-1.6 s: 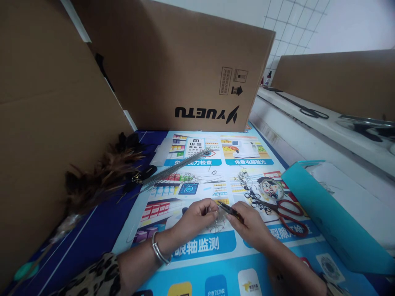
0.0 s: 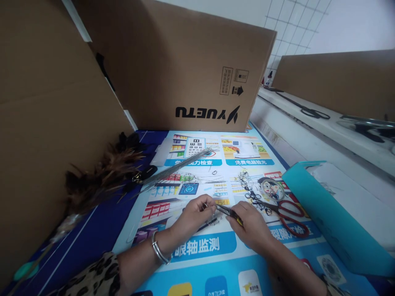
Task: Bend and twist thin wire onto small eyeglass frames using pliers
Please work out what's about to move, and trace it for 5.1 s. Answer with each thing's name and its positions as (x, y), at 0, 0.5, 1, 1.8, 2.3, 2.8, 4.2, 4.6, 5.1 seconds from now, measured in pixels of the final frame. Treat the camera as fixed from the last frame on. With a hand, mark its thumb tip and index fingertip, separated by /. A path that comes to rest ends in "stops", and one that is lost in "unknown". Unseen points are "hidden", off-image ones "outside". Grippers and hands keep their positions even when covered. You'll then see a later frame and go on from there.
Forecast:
right hand: (231, 217)/(233, 217) (231, 217)/(232, 216) (231, 215)/(234, 217) (235, 215)/(236, 211) (237, 214)/(237, 211) (242, 213)/(236, 210) (233, 217)/(236, 221) stops

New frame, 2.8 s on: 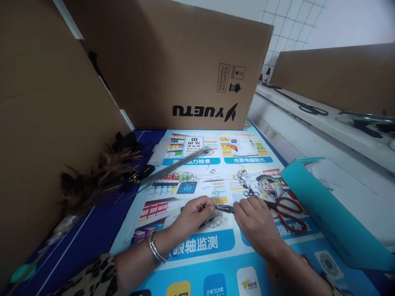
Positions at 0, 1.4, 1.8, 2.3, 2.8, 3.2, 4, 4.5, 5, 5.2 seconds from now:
right hand: (240, 211)/(234, 208) (231, 215)/(234, 219) (232, 215)/(233, 217) (231, 215)/(233, 217) (230, 215)/(233, 216) (231, 215)/(232, 216) (229, 218)/(231, 218) stops

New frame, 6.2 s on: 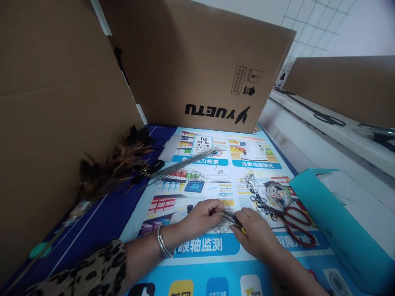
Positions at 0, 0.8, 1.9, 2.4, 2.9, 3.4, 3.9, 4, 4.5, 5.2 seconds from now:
black and yellow pliers: (235, 220) (236, 220) (236, 220) (254, 205) (247, 212) (244, 216) (239, 213) (239, 212) (239, 215) (237, 210)
small thin wire frame piece: (218, 211) (219, 212) (218, 211) (218, 208) (218, 207) (218, 209) (217, 206) (216, 206) (215, 207) (211, 201)
left hand: (221, 216)/(223, 217) (221, 216)/(223, 217) (223, 214)/(224, 215) (224, 209)/(223, 212) (223, 208)/(222, 211) (224, 212)/(223, 215) (224, 211)/(222, 212) (224, 211)/(222, 212) (222, 211)/(222, 212) (216, 203)/(218, 206)
right hand: (235, 225)/(236, 223) (235, 225)/(236, 223) (236, 223)/(236, 222) (249, 212)/(242, 213) (244, 216)/(240, 210) (243, 220)/(239, 212) (237, 218)/(238, 219) (237, 217)/(239, 220) (234, 218)/(237, 226) (235, 213)/(234, 210)

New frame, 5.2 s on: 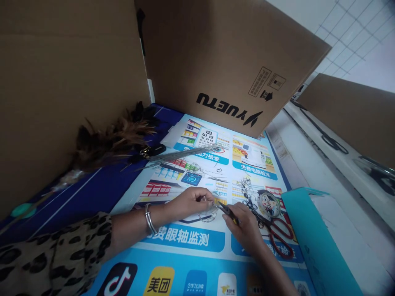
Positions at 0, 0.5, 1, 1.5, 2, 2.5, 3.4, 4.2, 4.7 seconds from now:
right hand: (228, 216)/(226, 212) (227, 214)/(224, 207) (226, 216)/(223, 214) (224, 220)/(232, 227) (224, 221)/(227, 224) (225, 221)/(228, 226) (224, 221)/(226, 225) (225, 222)/(224, 223) (225, 222)/(231, 229)

